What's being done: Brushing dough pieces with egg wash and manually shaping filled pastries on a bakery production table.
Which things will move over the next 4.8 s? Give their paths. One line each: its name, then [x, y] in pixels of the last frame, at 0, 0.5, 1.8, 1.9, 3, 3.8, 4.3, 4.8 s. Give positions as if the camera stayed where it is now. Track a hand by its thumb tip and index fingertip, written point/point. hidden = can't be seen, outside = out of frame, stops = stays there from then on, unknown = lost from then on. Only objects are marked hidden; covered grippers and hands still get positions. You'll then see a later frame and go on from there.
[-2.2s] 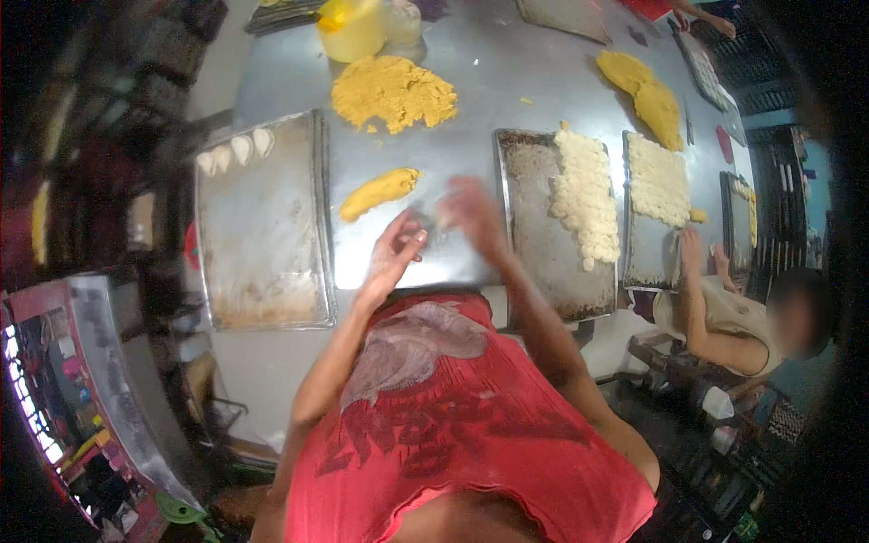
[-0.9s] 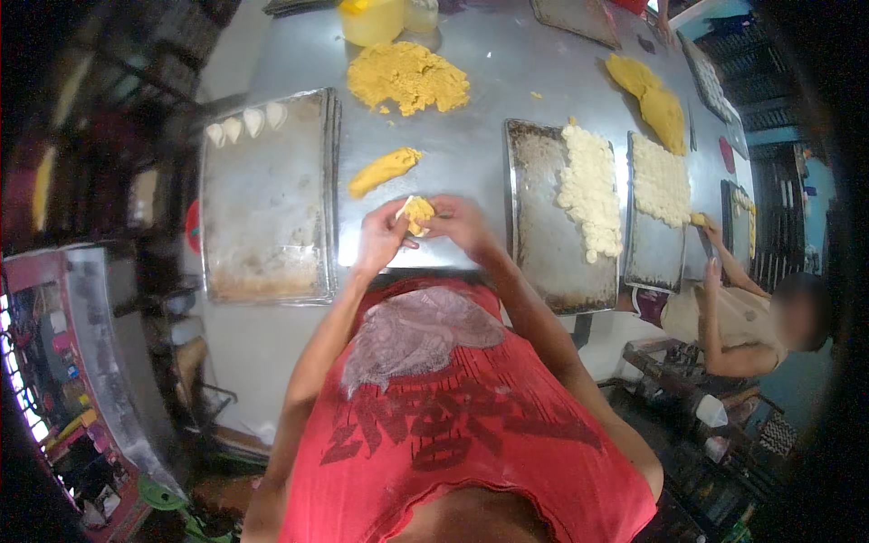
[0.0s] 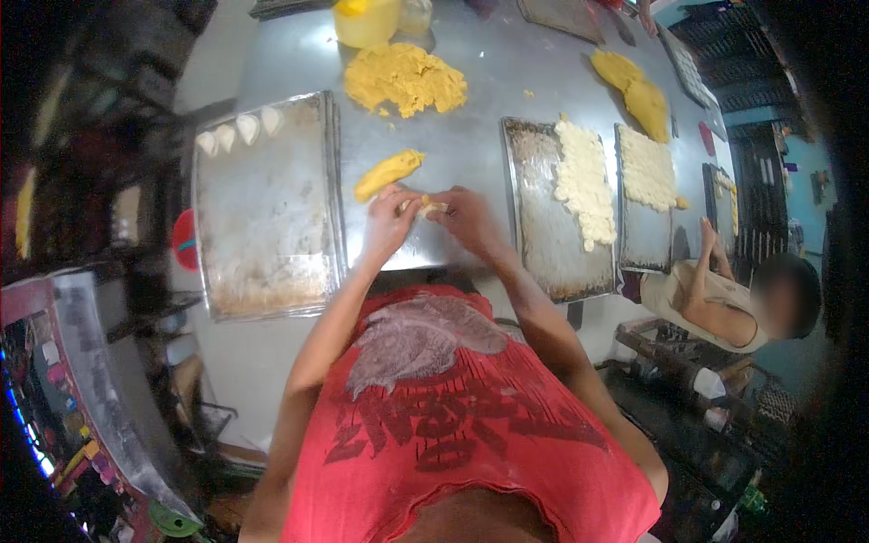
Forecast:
white dough pastry: [428, 208] [427, 222] [311, 137] [299, 96] [302, 113] stops
white dough pastry: hidden hidden hidden hidden hidden [323, 238] [396, 217] [398, 217]
left hand: [418, 207]/[420, 197] [421, 226]/[421, 214] [311, 256]/[303, 242] [296, 261]/[288, 249] [440, 220]/[452, 221] [322, 242]/[323, 230] [403, 221]/[397, 210] [394, 213]/[400, 206]
right hand: [434, 218]/[431, 204] [431, 199]/[434, 201] [311, 142]/[318, 123] [296, 106]/[305, 90] [566, 206]/[571, 200] [417, 163]/[411, 150] [416, 161]/[411, 141] [428, 191]/[420, 186]

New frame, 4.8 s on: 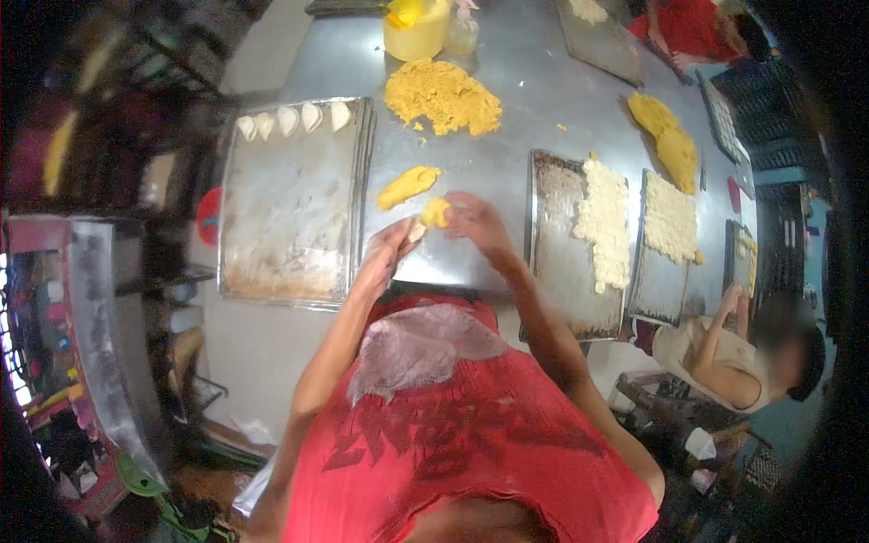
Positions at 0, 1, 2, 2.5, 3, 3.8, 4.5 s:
white dough pastry: [415, 231] [431, 229] [443, 242] [448, 247] [430, 268] [324, 205] [243, 158]
left hand: [412, 227]/[419, 221] [431, 233]/[435, 219] [422, 242]/[423, 226] [437, 272]/[442, 253] [431, 274]/[430, 256] [266, 157]/[240, 148] [436, 233]/[428, 210]
right hand: [448, 211]/[442, 205] [441, 232]/[442, 220] [433, 196]/[444, 194] [463, 270]/[450, 257] [478, 232]/[477, 224] [461, 267]/[462, 267] [576, 226]/[583, 222]

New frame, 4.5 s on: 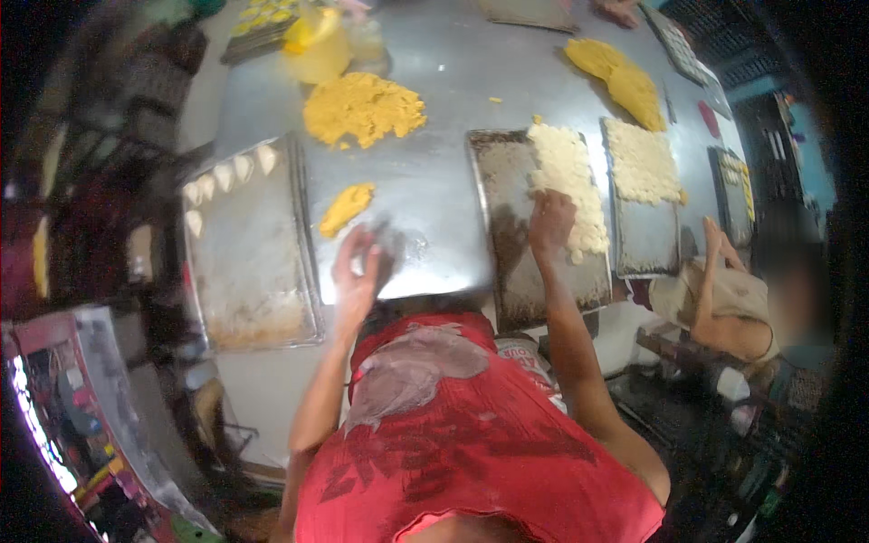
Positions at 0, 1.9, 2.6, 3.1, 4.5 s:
white dough pastry: hidden [390, 244] [402, 236] [415, 250] [308, 276]
left hand: [378, 250]/[366, 228] [391, 249]/[392, 234] [399, 232]/[398, 223] [415, 254]/[416, 241] [325, 297]/[313, 282]
right hand: [536, 198]/[543, 192] [404, 245]/[401, 236] [411, 241]/[406, 226] [425, 245]/[428, 239] [322, 273]/[325, 259]

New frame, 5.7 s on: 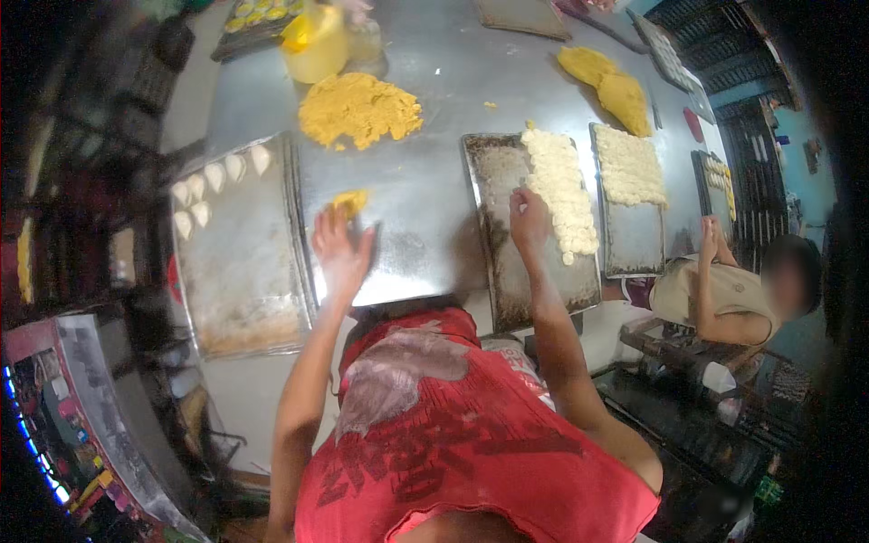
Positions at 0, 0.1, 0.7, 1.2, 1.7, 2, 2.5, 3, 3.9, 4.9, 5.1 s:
white dough pastry: hidden hidden [403, 250] [275, 284] [352, 245] [370, 241] [356, 248] [361, 249] [409, 246] [408, 261] [398, 266]
yellow filling log: [348, 204] [348, 204] [348, 204] [344, 203] [328, 210] stops
left hand: [369, 230]/[347, 207] [367, 221]/[349, 193] [375, 255]/[366, 238] [272, 292]/[273, 279] [341, 250]/[348, 241] [364, 250]/[369, 236] [348, 259]/[351, 241] [355, 250]/[359, 232] [404, 256]/[405, 244] [402, 270]/[396, 253] [395, 273]/[381, 263]
right hand: [515, 196]/[519, 192] [524, 195]/[534, 190] [410, 237]/[407, 233] [361, 198]/[351, 184] [379, 219]/[375, 206] [376, 241]/[374, 224] [359, 250]/[356, 238] [368, 245]/[365, 234] [421, 253]/[414, 245] [423, 260]/[423, 247] [390, 266]/[392, 257]

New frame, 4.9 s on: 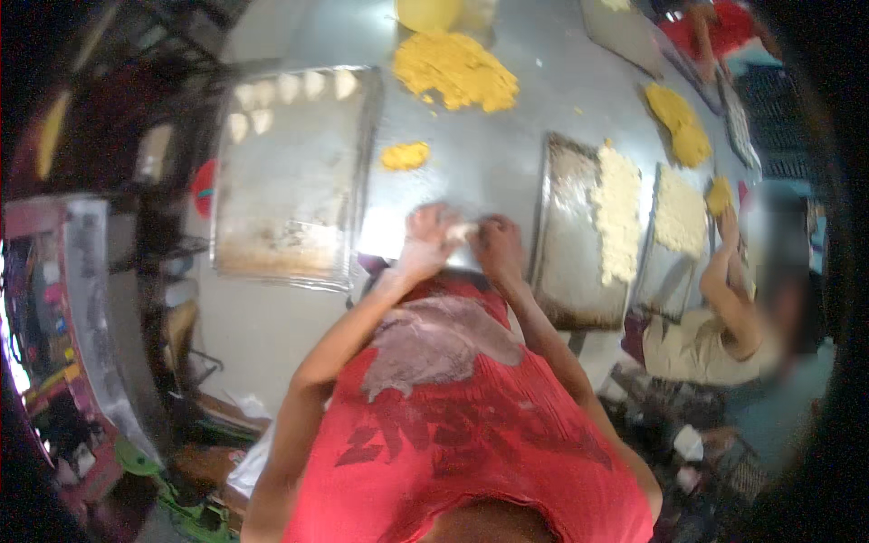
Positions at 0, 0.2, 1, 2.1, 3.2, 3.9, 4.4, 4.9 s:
white dough pastry: [462, 232] [453, 234] [290, 118] stops
white dough pastry: hidden hidden hidden [433, 212] [435, 226] [391, 210] [424, 213] [455, 212]
left hand: [458, 238]/[457, 220] [450, 240]/[439, 226] [286, 222]/[292, 214] [430, 205]/[433, 200] [426, 222]/[435, 219] [389, 208]/[397, 196] [423, 228]/[425, 201] [445, 216]/[448, 201]
right hand: [477, 236]/[480, 224] [448, 231]/[451, 224] [347, 202]/[350, 196] [446, 198]/[446, 181] [440, 223]/[439, 213] [402, 210]/[402, 206] [436, 223]/[434, 202] [468, 224]/[465, 217]

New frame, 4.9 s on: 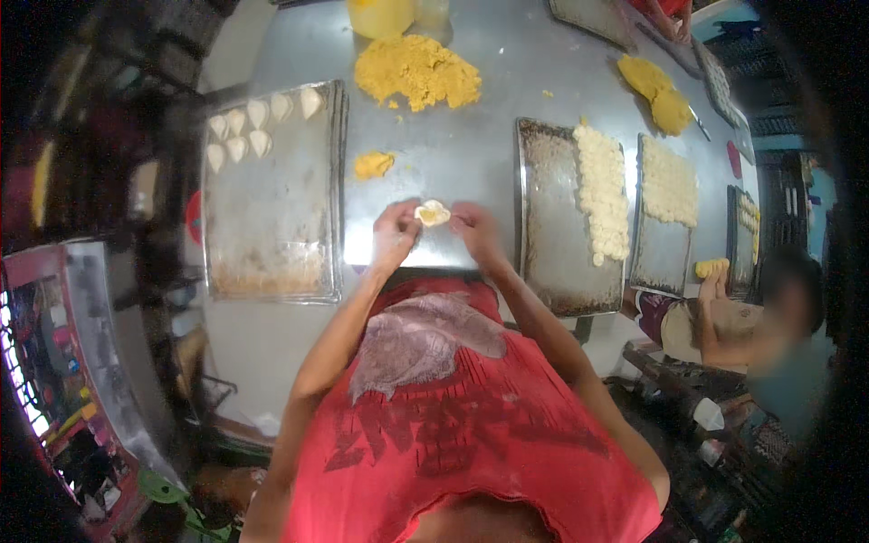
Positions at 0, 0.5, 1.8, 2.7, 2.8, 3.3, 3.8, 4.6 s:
white dough pastry: [432, 213] hidden [279, 132] [280, 141] stops
white dough pastry: hidden hidden hidden hidden hidden [354, 212] [327, 220] [429, 212]
left hand: [422, 218]/[423, 203] [404, 229]/[406, 214] [260, 269]/[248, 255] [371, 198]/[394, 186] [389, 207]/[411, 199] [353, 213]/[357, 210] [328, 226]/[328, 214] [423, 217]/[429, 204]
right hand: [446, 223]/[443, 216] [403, 177]/[409, 170] [290, 133]/[297, 119] [581, 226]/[584, 224] [591, 236]/[595, 234] [393, 184]/[392, 176] [398, 163]/[396, 157] [430, 220]/[431, 203]

